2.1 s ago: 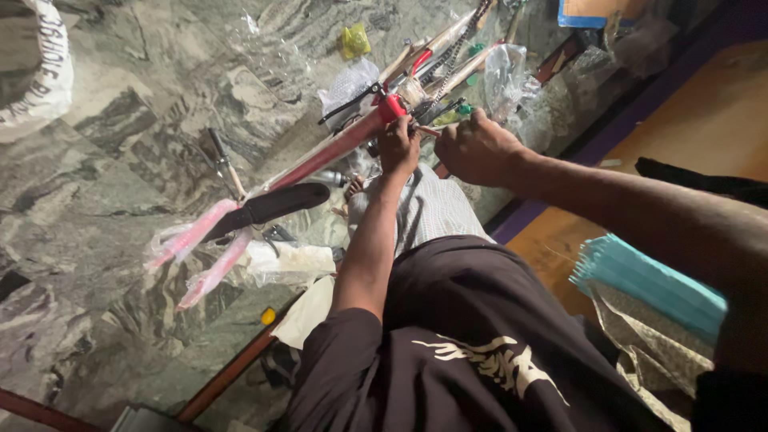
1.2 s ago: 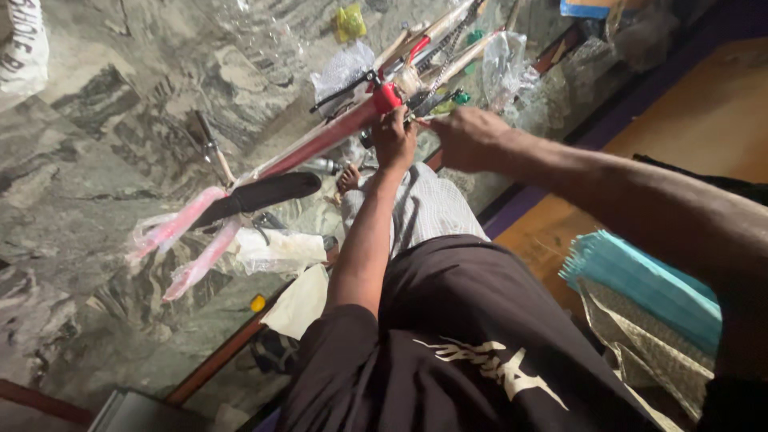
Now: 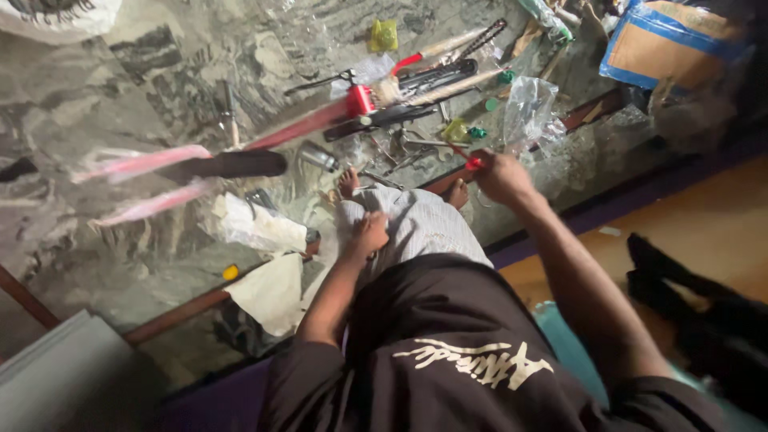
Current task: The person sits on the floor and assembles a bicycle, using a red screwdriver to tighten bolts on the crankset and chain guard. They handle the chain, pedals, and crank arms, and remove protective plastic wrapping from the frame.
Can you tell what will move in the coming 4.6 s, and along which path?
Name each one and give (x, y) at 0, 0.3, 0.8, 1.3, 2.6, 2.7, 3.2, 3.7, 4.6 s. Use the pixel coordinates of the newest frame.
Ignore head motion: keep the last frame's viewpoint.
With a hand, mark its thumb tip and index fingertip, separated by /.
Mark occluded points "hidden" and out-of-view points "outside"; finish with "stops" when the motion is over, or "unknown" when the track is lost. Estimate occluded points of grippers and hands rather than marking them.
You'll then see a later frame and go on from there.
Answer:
red screwdriver: (466, 157) (464, 147) (496, 137) (480, 136) (481, 161) (484, 148) (493, 143) (479, 115) (497, 94)
left hand: (385, 236)/(387, 229) (397, 251)/(394, 252) (414, 244)/(410, 243) (422, 227)/(421, 221) (440, 210)/(435, 199) (459, 174)/(452, 164) (458, 139)/(452, 133) (430, 146)/(423, 130) (447, 131)/(441, 119)
right hand: (474, 167)/(470, 161) (475, 165)/(472, 152) (498, 159)/(503, 144) (485, 156)/(488, 145) (487, 178)/(490, 164) (492, 176)/(498, 158) (505, 114)/(501, 121) (489, 90)/(491, 94) (474, 96)/(489, 85)

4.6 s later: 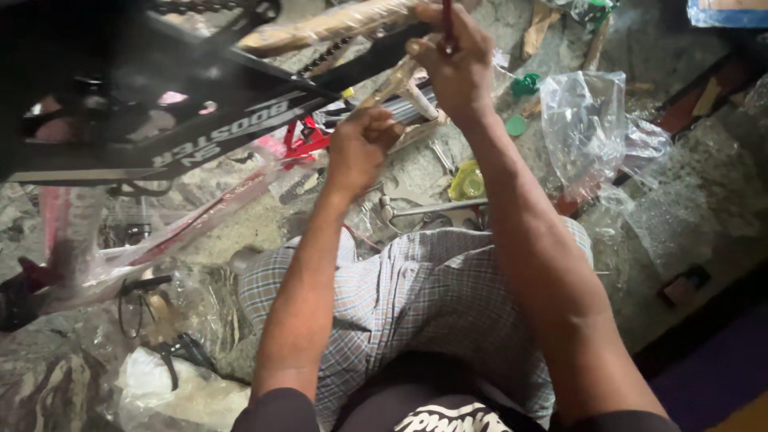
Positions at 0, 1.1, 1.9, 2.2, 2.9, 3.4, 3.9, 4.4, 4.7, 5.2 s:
red screwdriver: (449, 26) hidden (438, 41) (427, 44) (401, 50) (405, 49) (420, 54) (415, 61) (420, 106) (467, 160)
black chain guard: (150, 108) (150, 108) (123, 134) (112, 131) (106, 137) (109, 126) (117, 107) (134, 135) (112, 149) (167, 134)
left hand: (401, 129)/(390, 116) (333, 160)/(323, 147) (29, 49)/(63, 70) (31, 62)/(68, 75) (4, 81)/(50, 87) outside/(33, 87) outside outside outside/(25, 106) (51, 211)/(57, 205)
right hand: (412, 47)/(423, 13) (421, 41)/(437, 28) (406, 59)/(415, 28) (398, 58)/(407, 33) (375, 80)/(377, 59) (375, 83)/(376, 65) (388, 66)/(387, 50) (381, 78)/(379, 60) (402, 110)/(402, 95) (478, 125)/(477, 121)

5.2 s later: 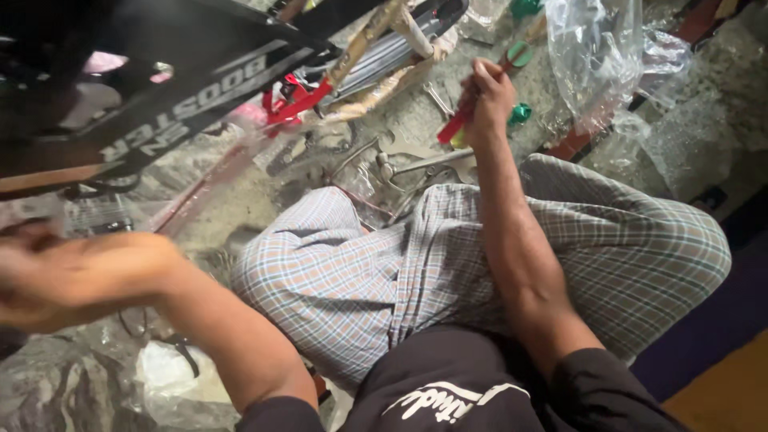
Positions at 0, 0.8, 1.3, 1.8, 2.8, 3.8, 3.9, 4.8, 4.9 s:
red screwdriver: (466, 110) (460, 38) (464, 44) (448, 59) (427, 154) (411, 165) (413, 164) (434, 194) (434, 194)
black chain guard: (120, 96) (214, 79) (203, 97) (181, 101) (158, 105) stops
left hand: outside (420, 8)/outside (423, 0)/outside outside (424, 180)/(414, 175) (417, 167)/(411, 157) (419, 166)/(414, 158) (429, 167)/(420, 158) (431, 162)/(422, 153)
right hand: (478, 70)/(476, 66) (459, 14)/outside (460, 25)/outside (441, 38)/(428, 16) (425, 140)/(422, 140) (466, 158)/(471, 149) (470, 162)/(472, 156) (439, 148)/(442, 141) (438, 152)/(442, 143)

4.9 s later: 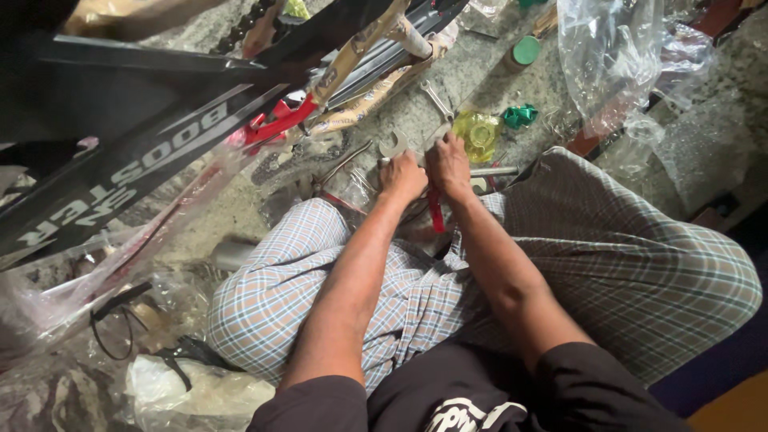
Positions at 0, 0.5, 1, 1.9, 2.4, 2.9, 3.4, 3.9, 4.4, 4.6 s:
small silver nut and washer: hidden hidden hidden hidden (422, 150) hidden hidden hidden hidden (399, 135)
left hand: (422, 171)/(412, 161) (425, 166)/(417, 158) (428, 169)/(420, 161) (410, 108)/(420, 131) (407, 123)/(427, 127) (407, 128)/(417, 135) (392, 116)/(413, 153) (379, 108)/(410, 113) (369, 108)/(405, 109) (347, 110)/(394, 104)
right hand: (430, 158)/(436, 149) (445, 150)/(447, 141) (433, 161)/(433, 156) (416, 138)/(416, 131) (422, 122)/(427, 113) (420, 140)/(413, 135) (409, 166)/(404, 169) (403, 146)/(406, 146) (402, 137)/(405, 132) (430, 126)/(426, 129)

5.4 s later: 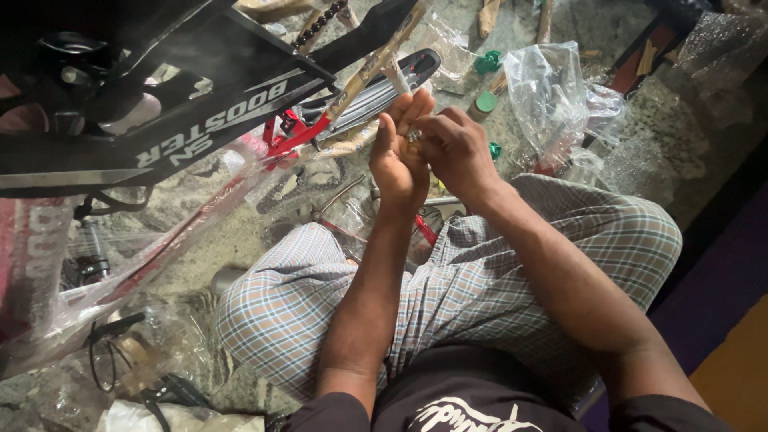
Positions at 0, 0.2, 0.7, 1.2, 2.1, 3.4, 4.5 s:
black chain guard: (144, 110) (144, 110) (144, 110) (144, 110) (123, 154) (160, 201) (127, 199)
small metal bolt: (417, 122) (412, 121) (400, 120) (390, 97) (409, 60) hidden hidden
left hand: (376, 121)/(406, 100) (373, 119)/(404, 100) (368, 117)/(396, 105) (360, 107)/(380, 102) (380, 92)/(360, 65) (422, 117)/(409, 93) (407, 106)/(400, 85)
right hand: (423, 141)/(420, 128) (418, 149)/(425, 139) (397, 142)/(395, 134) (403, 129)/(392, 96) (412, 74)/(411, 54) (417, 80)/outside (413, 84)/(422, 47)

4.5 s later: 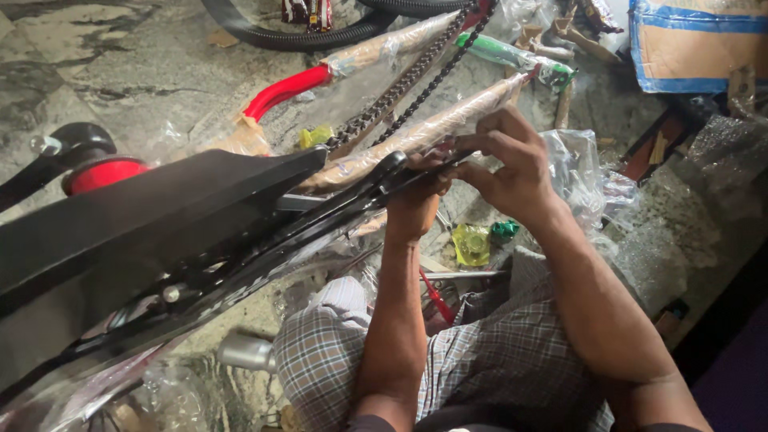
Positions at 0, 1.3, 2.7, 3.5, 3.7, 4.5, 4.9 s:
black chain guard: (180, 270) (172, 249) (159, 292) (164, 310) stops
left hand: (438, 182)/(432, 164) (336, 181)/(338, 172) (409, 148)/(408, 141) (409, 148)/(409, 139) stops
right hand: (450, 171)/(461, 142) (436, 166)/(447, 108) (446, 179)/(454, 132) (444, 188)/(455, 130) (445, 185)/(454, 128) (445, 188)/(458, 127) (452, 182)/(459, 131)

